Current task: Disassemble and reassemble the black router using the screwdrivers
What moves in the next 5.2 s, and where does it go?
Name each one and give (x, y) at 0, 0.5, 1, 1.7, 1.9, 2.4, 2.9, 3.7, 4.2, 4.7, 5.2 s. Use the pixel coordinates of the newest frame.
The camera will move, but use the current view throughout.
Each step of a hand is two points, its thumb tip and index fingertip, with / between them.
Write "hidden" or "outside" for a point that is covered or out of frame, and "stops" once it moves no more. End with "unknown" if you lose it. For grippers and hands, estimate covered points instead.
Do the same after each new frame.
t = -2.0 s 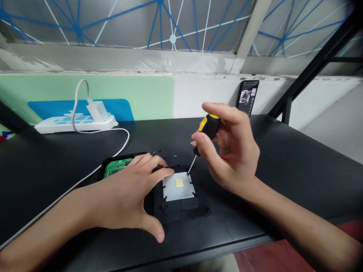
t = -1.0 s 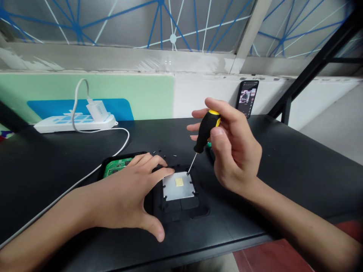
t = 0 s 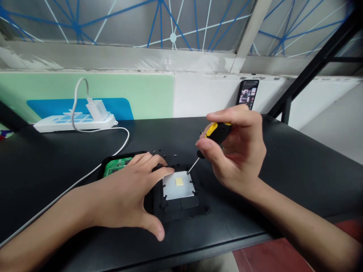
yellow and black screwdriver: (212, 139) (214, 135) (208, 131) (206, 132) (205, 133) (206, 130) (205, 130) (198, 130) (196, 132) (217, 132) (218, 144)
small screw: hidden hidden hidden hidden hidden hidden hidden hidden (166, 155) (188, 171) (192, 190)
left hand: (163, 238)/(176, 179) (162, 239)/(176, 179) (163, 240)/(176, 178) (164, 239)/(176, 178) (164, 239)/(175, 179) (162, 239)/(175, 179) (162, 239)/(175, 178) (163, 241)/(176, 175) (163, 236)/(175, 176) (161, 232)/(176, 176) (162, 231)/(176, 175)
right hand: (203, 140)/(206, 115) (200, 137)/(205, 113) (201, 136)/(205, 107) (205, 135)/(202, 104) (200, 138)/(198, 110) (203, 131)/(202, 104) (199, 135)/(203, 97) (194, 130)/(205, 115) (191, 131)/(200, 117) (218, 120)/(221, 110) (218, 131)/(219, 122)

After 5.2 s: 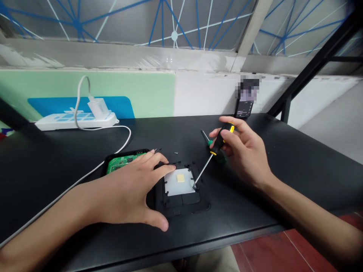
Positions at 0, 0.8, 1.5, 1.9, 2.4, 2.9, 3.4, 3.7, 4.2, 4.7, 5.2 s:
yellow and black screwdriver: (220, 142) (220, 143) (222, 143) (222, 143) (222, 143) (222, 144) (222, 144) (222, 143) (226, 137) (221, 139) (220, 140)
left hand: (165, 226)/(178, 172) (164, 227)/(177, 172) (175, 238)/(185, 174) (186, 246)/(193, 187) (187, 244)/(194, 195) (188, 240)/(196, 194) (188, 238)/(195, 194) (188, 238)/(196, 194) (188, 233)/(197, 194) stops
right hand: (219, 129)/(220, 120) (221, 131)/(222, 123) (222, 131)/(223, 122) (222, 132)/(223, 122) (221, 132)/(223, 122) (221, 132)/(223, 122) (222, 132)/(224, 122) (221, 131)/(223, 122) (227, 124)/(232, 114) (220, 127)/(225, 116) (220, 127)/(221, 117)

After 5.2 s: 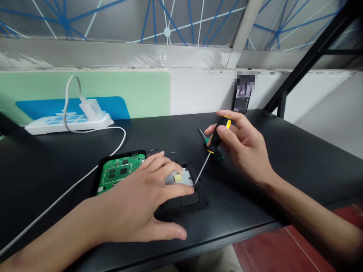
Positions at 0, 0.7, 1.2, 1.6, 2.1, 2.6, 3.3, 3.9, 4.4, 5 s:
yellow and black screwdriver: (216, 138) (213, 138) (203, 147) (199, 144) (207, 145) (206, 143) (207, 146) (212, 145) (207, 140) (209, 142)
small screw: hidden (190, 189) (185, 194) (185, 194) (184, 191) (186, 190) stops
left hand: (186, 237)/(194, 194) (186, 250)/(190, 187) (170, 238)/(176, 163) (170, 228)/(171, 161) (172, 234)/(172, 161) stops
right hand: (216, 125)/(217, 115) (213, 139)/(215, 107) (212, 147)/(199, 109) (202, 146)/(191, 114) (211, 144)/(211, 106) (200, 142)/(207, 114) (199, 149)/(207, 116) (199, 151)/(211, 118) (205, 139)/(211, 102) (203, 143)/(209, 111)

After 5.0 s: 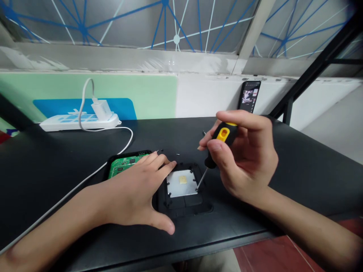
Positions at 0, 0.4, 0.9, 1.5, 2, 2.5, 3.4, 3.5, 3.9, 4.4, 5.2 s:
right hand: (212, 145)/(219, 116) (230, 141)/(220, 113) (212, 151)/(221, 121) (212, 145)/(218, 110) (231, 143)/(222, 109) (210, 149)/(224, 122) (224, 141)/(221, 115) (216, 144)/(220, 115) (228, 141)/(219, 115) (225, 145)/(218, 120) (224, 143)/(219, 112)

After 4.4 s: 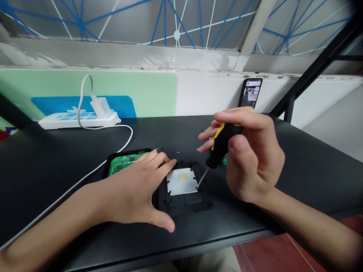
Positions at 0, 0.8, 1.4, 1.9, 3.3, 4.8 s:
yellow and black screwdriver: (219, 147) (216, 144) (216, 145) (214, 146) (218, 148) (213, 123)
right hand: (227, 141)/(219, 115) (225, 139)/(221, 107) (225, 143)/(215, 113) (216, 146)/(214, 113) (215, 145)/(213, 117) (212, 125)/(229, 105)

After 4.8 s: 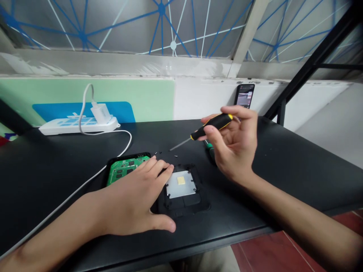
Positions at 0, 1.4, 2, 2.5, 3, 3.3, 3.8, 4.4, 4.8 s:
yellow and black screwdriver: (207, 128) (202, 135) (192, 142) (192, 143) (194, 141) (197, 139) (200, 138) stops
left hand: (178, 227)/(177, 170) (178, 219)/(169, 159) (179, 219)/(171, 167) (178, 220)/(170, 165) (179, 220)/(172, 165) (180, 213)/(174, 164) (171, 174)/(171, 171) (171, 171)/(169, 171) (172, 172)/(168, 173)
right hand: (206, 131)/(221, 113) (205, 127)/(207, 112) (194, 135)/(196, 121) (193, 136)/(195, 122) (195, 135)/(197, 122) (198, 132)/(200, 119) (204, 129)/(204, 119) stops

